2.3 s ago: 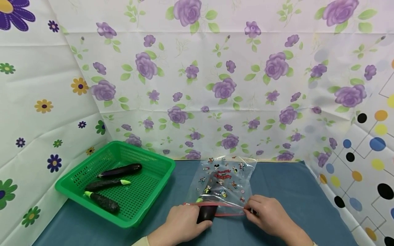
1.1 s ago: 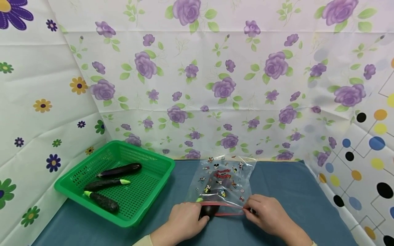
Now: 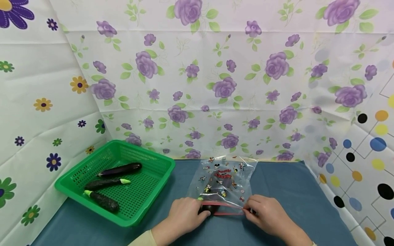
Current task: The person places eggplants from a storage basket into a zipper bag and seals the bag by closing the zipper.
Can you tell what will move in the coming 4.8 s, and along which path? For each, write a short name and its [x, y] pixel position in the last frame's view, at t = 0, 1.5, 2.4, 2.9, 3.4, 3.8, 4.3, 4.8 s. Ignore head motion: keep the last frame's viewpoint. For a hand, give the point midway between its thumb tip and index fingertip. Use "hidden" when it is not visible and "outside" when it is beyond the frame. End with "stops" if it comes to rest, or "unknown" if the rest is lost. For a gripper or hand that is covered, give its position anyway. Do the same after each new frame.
left hand: [202, 212] [202, 205] [190, 178] [177, 172] [163, 165] [155, 165] [144, 166] [135, 168]

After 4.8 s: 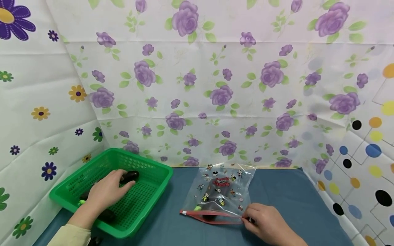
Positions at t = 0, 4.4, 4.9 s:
left hand: [132, 176] [114, 212] [115, 211]

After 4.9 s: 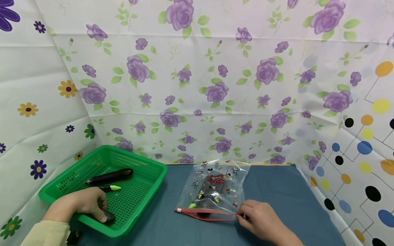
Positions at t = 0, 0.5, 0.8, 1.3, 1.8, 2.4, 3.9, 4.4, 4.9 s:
dark eggplant with green stem: [99, 215] [104, 208] [108, 204] [112, 198] [116, 193] [120, 186] [131, 179] [140, 177] [146, 177]
left hand: [108, 210] [112, 204] [115, 201] [119, 196] [123, 192] [125, 182] [137, 175] [145, 172] [151, 173]

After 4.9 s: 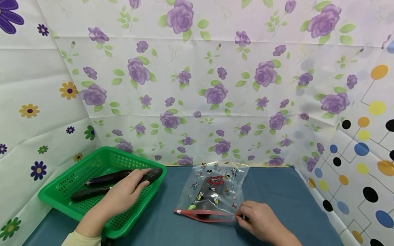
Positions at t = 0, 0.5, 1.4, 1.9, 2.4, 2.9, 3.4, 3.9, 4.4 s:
dark eggplant with green stem: [146, 178] [152, 180] [163, 185] [171, 189] [181, 198] [189, 206] [195, 215] [198, 219] [201, 223]
left hand: [151, 174] [156, 175] [166, 180] [174, 184] [184, 192] [191, 201] [197, 210] [200, 216] [201, 219]

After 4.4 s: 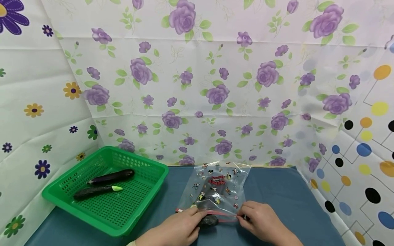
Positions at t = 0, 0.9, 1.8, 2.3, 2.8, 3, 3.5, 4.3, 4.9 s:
left hand: [202, 219] [205, 223] [208, 222] [209, 223] [205, 225] [206, 224] [207, 226] [203, 223] [203, 221]

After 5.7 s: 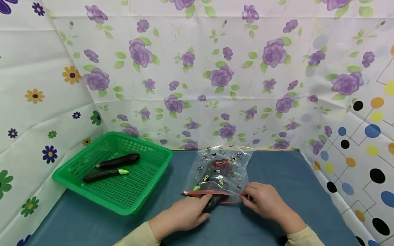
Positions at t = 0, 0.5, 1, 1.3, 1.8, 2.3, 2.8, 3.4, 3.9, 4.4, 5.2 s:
dark eggplant with green stem: [214, 201] [214, 200] [214, 199] [215, 198] [216, 197] [217, 196] [218, 195] [219, 193] [220, 192] [222, 191] [223, 190]

